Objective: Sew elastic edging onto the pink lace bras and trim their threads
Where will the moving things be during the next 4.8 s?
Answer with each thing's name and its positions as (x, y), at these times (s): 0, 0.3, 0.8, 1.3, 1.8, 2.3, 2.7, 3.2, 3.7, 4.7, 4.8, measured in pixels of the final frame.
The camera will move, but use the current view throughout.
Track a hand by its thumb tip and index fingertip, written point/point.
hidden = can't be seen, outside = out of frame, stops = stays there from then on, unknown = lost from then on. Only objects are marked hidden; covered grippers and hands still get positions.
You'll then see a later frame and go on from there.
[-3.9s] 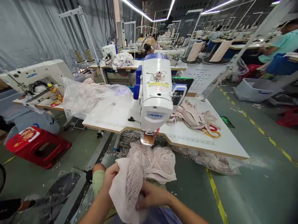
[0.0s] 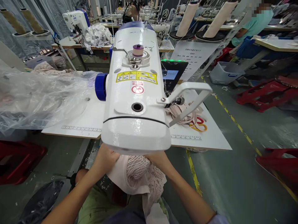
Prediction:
pink lace bra: (136, 176) (129, 174) (134, 176) outside (135, 172) (134, 172) (134, 171) (134, 170) (133, 168) (129, 175) (130, 175)
left hand: (121, 149)/(118, 155) (116, 147)/(114, 153) (115, 146)/(114, 150) outside/(151, 209) (126, 155)/(115, 163) (121, 144)/(115, 147) (124, 142)/(116, 144) unknown
right hand: (137, 148)/(138, 151) (139, 172)/(131, 162) (154, 177)/(150, 183) (151, 221)/outside (137, 158)/(144, 166) (135, 151)/(140, 155) (135, 150)/(142, 154) (139, 151)/(135, 146) (149, 162)/(142, 150) (133, 156)/(146, 164) (132, 154)/(145, 161)

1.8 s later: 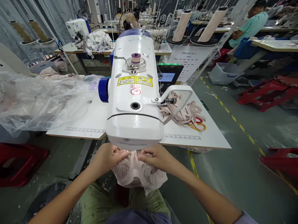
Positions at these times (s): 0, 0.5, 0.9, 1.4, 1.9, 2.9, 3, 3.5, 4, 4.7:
pink lace bra: (136, 169) (136, 168) (135, 168) (136, 168) (134, 167) (131, 172) (132, 172) (131, 168) (131, 167) (131, 163)
left hand: (127, 153)/(117, 161) (123, 143)/(117, 146) (125, 140)/(118, 143) unknown
right hand: (138, 156)/(145, 163) (136, 149)/(141, 153) (136, 148)/(142, 152) (140, 149)/(136, 145) (150, 160)/(143, 149) (134, 154)/(147, 162) (133, 152)/(146, 159) (133, 149)/(139, 152) (136, 148)/(144, 153) (143, 152)/(150, 159)

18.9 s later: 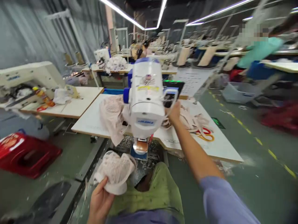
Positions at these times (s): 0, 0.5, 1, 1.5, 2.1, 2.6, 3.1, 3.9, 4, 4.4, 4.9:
pink lace bra with straps: (115, 170) (125, 183) (133, 194) (139, 176) (147, 178) (142, 170) (146, 170) (144, 172) (144, 172) (145, 171) (146, 170)

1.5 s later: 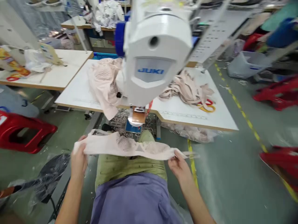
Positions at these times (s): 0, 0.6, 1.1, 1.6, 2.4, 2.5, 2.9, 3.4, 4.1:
pink lace bra with straps: (133, 147) (140, 149) (135, 142) (140, 142) (138, 144) (137, 144) (140, 143) stops
left hand: (85, 144)/(83, 138) (104, 146)/(104, 144) (103, 145)/(99, 136) (138, 156)/(140, 154) (146, 155)/(146, 160) (146, 155)/(146, 159) (147, 156)/(146, 160) (146, 156)/(146, 159) (145, 154)/(143, 158)
right hand: (175, 149)/(177, 152) (174, 162)/(175, 160) (170, 150)/(167, 149) (158, 148)/(155, 151) (163, 152)/(164, 147) (152, 172)/(157, 158) (163, 144)/(160, 143) (151, 156)/(149, 156) (173, 137)/(172, 136)

